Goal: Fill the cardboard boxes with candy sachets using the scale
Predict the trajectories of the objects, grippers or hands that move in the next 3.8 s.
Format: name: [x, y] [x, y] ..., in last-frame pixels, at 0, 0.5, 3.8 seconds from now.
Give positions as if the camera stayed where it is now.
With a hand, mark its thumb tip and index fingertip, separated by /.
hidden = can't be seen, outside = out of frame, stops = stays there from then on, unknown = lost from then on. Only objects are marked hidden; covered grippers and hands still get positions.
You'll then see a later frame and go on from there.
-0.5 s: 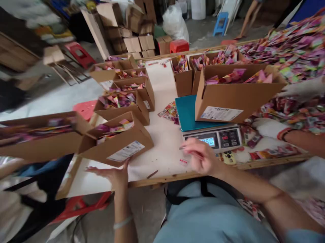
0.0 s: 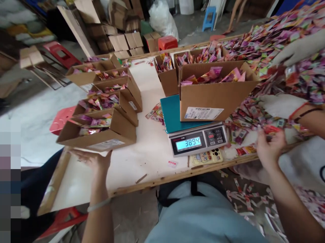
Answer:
red candy sachet: [272, 130] outside hidden
left hand: [112, 144]/[74, 149] [132, 149]/[110, 146] unknown
right hand: [257, 130]/[255, 125] [245, 77]/[237, 70] [120, 143]/[124, 135]

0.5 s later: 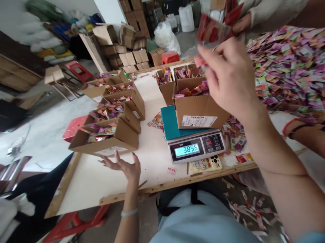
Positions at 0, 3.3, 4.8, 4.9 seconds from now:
labelled cardboard box of sachets: [199, 105] hidden [108, 143] [108, 143]
right hand: [232, 90]/[227, 83] [123, 149]/[127, 142] [174, 107]/[165, 89] [172, 107]/[163, 89]

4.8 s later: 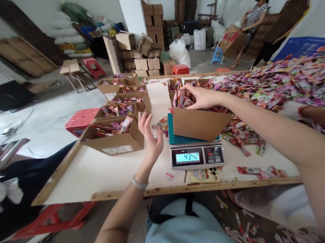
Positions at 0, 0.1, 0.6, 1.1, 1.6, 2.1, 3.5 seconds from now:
pink and white candy sachet: [182, 97] [182, 98] [191, 85] [253, 91] hidden hidden hidden
left hand: [160, 126]/[155, 113] [166, 120]/[165, 107] [168, 111]/[167, 96] [165, 108]/[165, 95] [172, 114]/[160, 98] [151, 129]/[143, 121] [156, 131]/[149, 124]
right hand: [185, 112]/[179, 96] [183, 112]/[177, 95] [189, 72]/[198, 77] [233, 76]/[238, 73] [174, 96]/[177, 97] [242, 46]/[238, 47] [196, 104]/[207, 105]

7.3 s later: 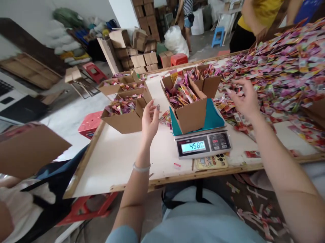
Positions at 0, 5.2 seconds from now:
left hand: [158, 108]/[155, 101] [156, 128]/[155, 132]

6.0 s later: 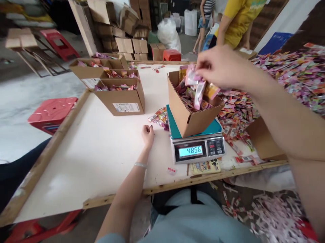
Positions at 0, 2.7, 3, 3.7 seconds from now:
right hand: [199, 73]/[196, 75] [268, 93]/[268, 90] [252, 88]/[262, 79] [198, 69]/[201, 75]

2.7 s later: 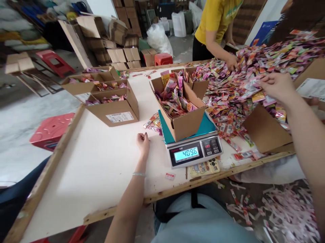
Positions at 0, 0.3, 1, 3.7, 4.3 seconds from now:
open cardboard box of sachets: hidden hidden hidden [187, 107] [194, 103]
left hand: [146, 131]/[143, 138] [146, 132]/[143, 139] [146, 134]/[145, 139] [161, 113]/[162, 110] [151, 114]/[150, 109]
right hand: [258, 88]/[257, 84] [239, 85]/[248, 75] [180, 75]/[185, 80] [204, 108]/[213, 84] [224, 116]/[233, 109]

